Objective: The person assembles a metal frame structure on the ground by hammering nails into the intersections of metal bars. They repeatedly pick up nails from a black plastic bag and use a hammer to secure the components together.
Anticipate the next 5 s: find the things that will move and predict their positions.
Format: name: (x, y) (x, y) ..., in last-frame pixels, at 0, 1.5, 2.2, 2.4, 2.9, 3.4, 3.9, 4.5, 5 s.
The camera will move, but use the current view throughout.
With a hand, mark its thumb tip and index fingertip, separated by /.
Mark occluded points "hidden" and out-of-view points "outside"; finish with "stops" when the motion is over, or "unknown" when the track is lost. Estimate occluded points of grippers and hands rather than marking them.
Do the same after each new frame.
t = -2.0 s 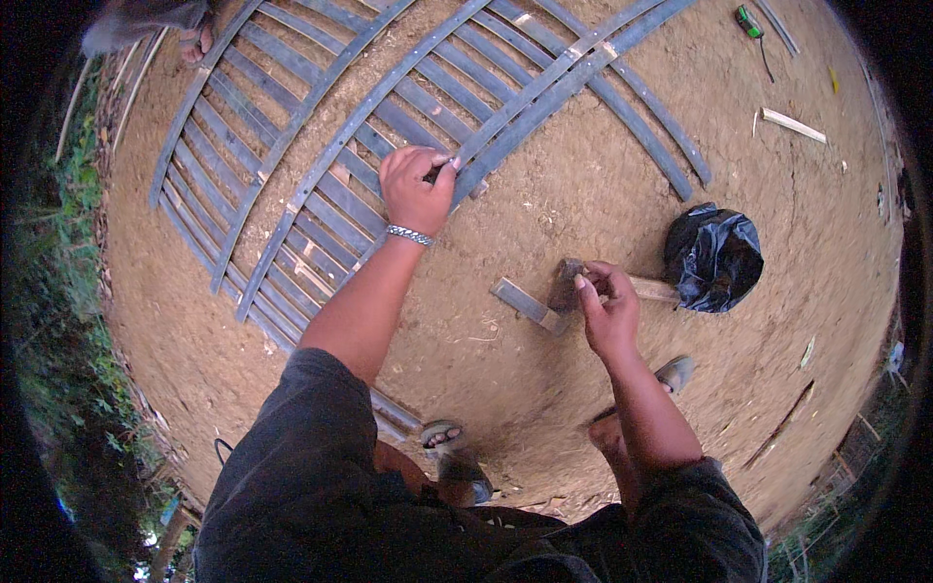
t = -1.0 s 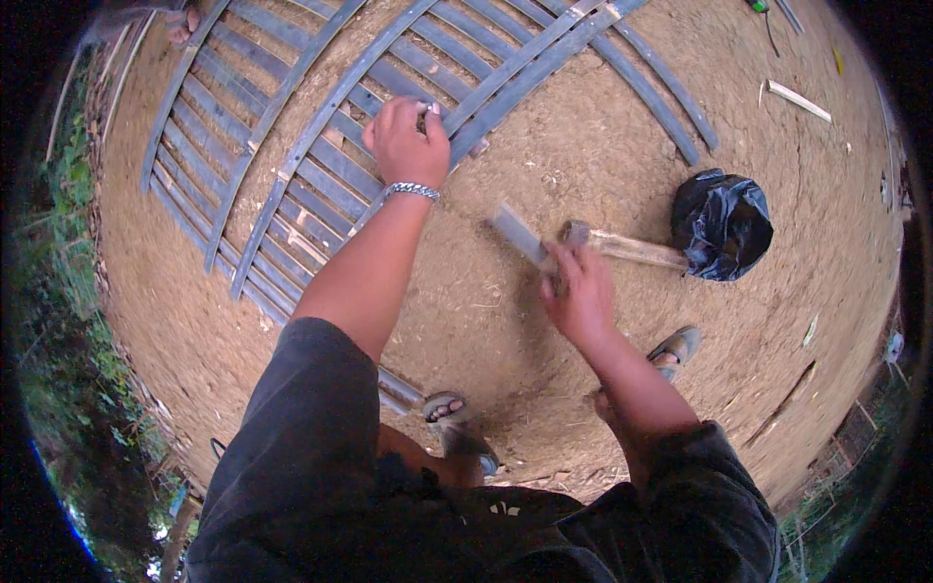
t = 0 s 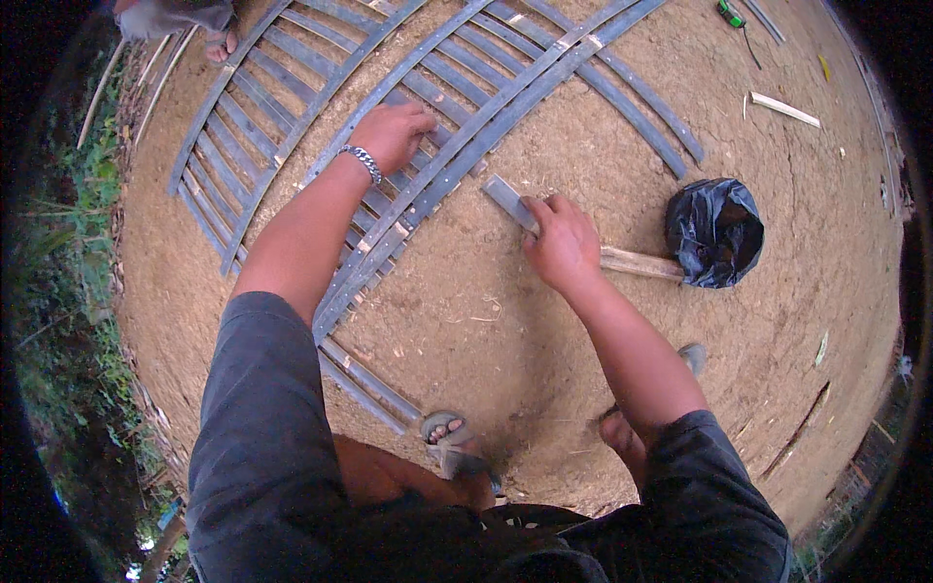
hatchet with wooden handle: (612, 259) (612, 259) (612, 259) (612, 259) (612, 259) (612, 259) (612, 259) (599, 282) (496, 158)
short gray slat: (518, 208) (505, 194) (509, 197) stops
left hand: (419, 136)/(428, 125) (430, 138)/(446, 127) (424, 131)/(415, 119) (413, 133)/(399, 121) (445, 144)/(435, 129) (458, 148)/(453, 143) (459, 149)/(451, 148) stops
right hand: (534, 237)/(528, 200) (530, 224)/(518, 195) (529, 230)/(538, 192) (538, 239)/(549, 199) (544, 234)/(552, 200) (578, 265)/(589, 238) (632, 294)/(634, 253) (635, 338)/(638, 306) (534, 235)/(540, 195)

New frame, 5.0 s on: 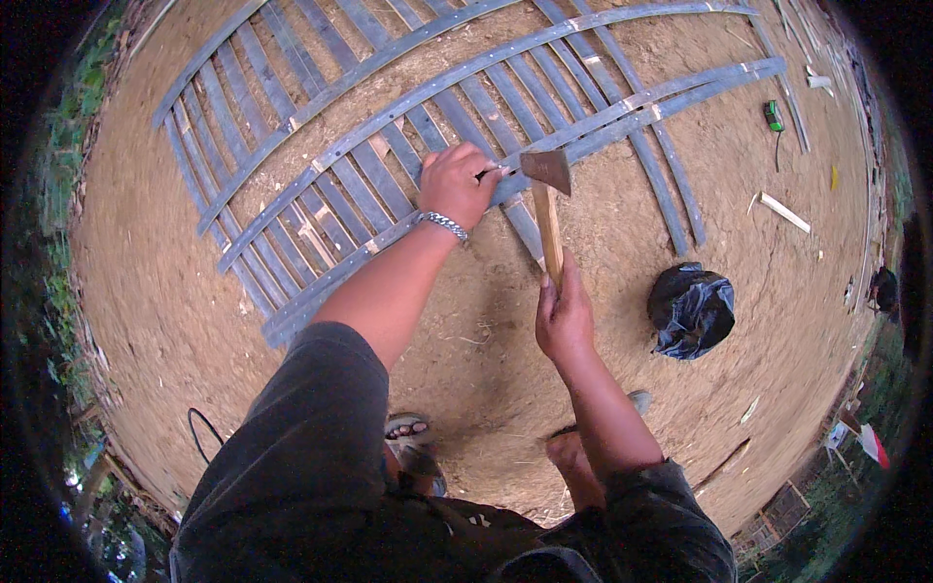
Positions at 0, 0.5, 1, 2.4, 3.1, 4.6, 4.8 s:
hatchet with wooden handle: (547, 213) (537, 202) (531, 201) (541, 207) (534, 204) (585, 206) (550, 194)
left hand: (500, 173)/(490, 170) (501, 173)/(490, 171) (498, 174)/(488, 172) (459, 151)/(451, 121) (461, 158)/(451, 122) unknown
right hand: (545, 280)/(560, 244) (548, 271)/(561, 229) (548, 271)/(558, 231) (549, 277)/(561, 237) (560, 274)/(563, 235) (580, 253)/(585, 215) (571, 249)/(569, 214)

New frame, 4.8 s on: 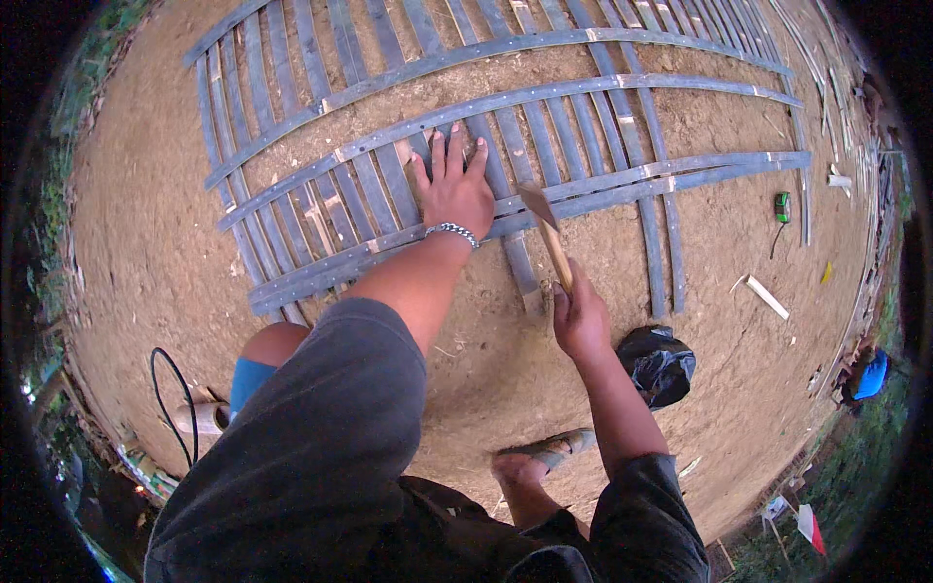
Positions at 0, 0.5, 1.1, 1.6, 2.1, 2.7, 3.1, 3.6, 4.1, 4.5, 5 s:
hatchet with wooden handle: (551, 240) (598, 319) (589, 349) (589, 349) (589, 349) (589, 349) (589, 349) (589, 349) (576, 348) (553, 301) (541, 273)
small metal nail: hidden hidden hidden hidden (537, 213) (511, 206) (512, 214) stops
left hand: (479, 180)/(479, 143) (473, 171)/(476, 136) (462, 159)/(465, 124) (472, 162)/(472, 132) (502, 191)/(501, 179) (507, 207)/(504, 199) (508, 220)/(505, 209) stops
right hand: (556, 290)/(563, 257) (571, 356)/(596, 336) (649, 373)/(659, 364) (647, 368)/(658, 359) (553, 222)/(560, 213) (556, 240)/(565, 232) (554, 296)/(562, 287) (552, 315)/(572, 301) (551, 385)/(580, 364) (539, 347)/(556, 322) (528, 321)/(548, 294)

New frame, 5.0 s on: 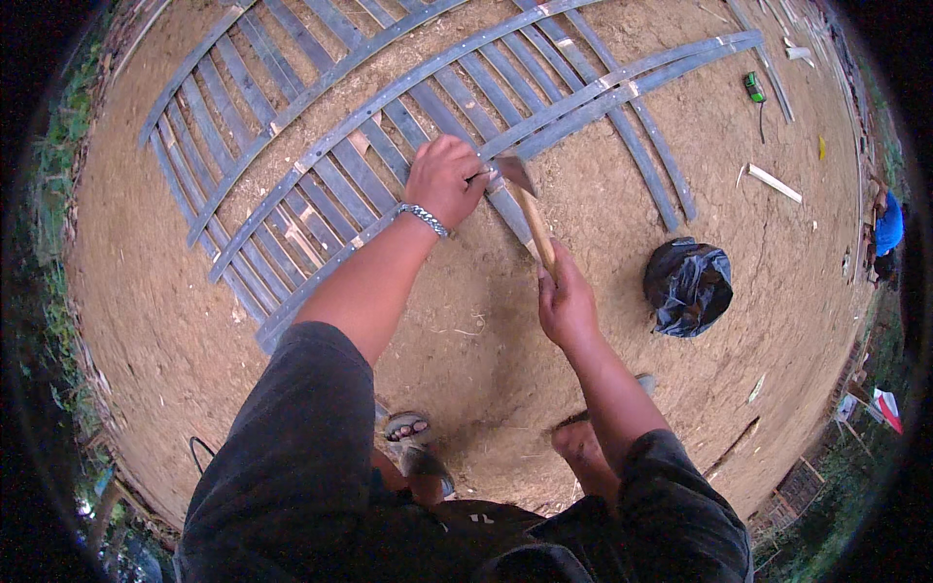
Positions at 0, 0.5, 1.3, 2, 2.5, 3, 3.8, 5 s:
hatchet with wooden handle: (531, 211) (540, 213) (584, 217) (635, 244) (548, 183) (541, 201) (622, 259) (622, 259)
short gray slat: (512, 219) (512, 219) (512, 219) (512, 219) (512, 219) (512, 219) (516, 216) (529, 197)
left hand: (480, 181)/(475, 176) (484, 181)/(476, 174) (450, 151)/(440, 118) (450, 153)/(442, 116) (446, 154)/(436, 118) (448, 151)/(435, 115) (460, 183)/(445, 144) (457, 197)/(445, 151)
right hand: (540, 274)/(550, 239) (543, 273)/(551, 238) (566, 261)/(574, 222) (575, 255)/(576, 223) (577, 235)/(577, 214) (569, 244)/(570, 212) (525, 242)/(539, 209) (534, 224)/(540, 201)

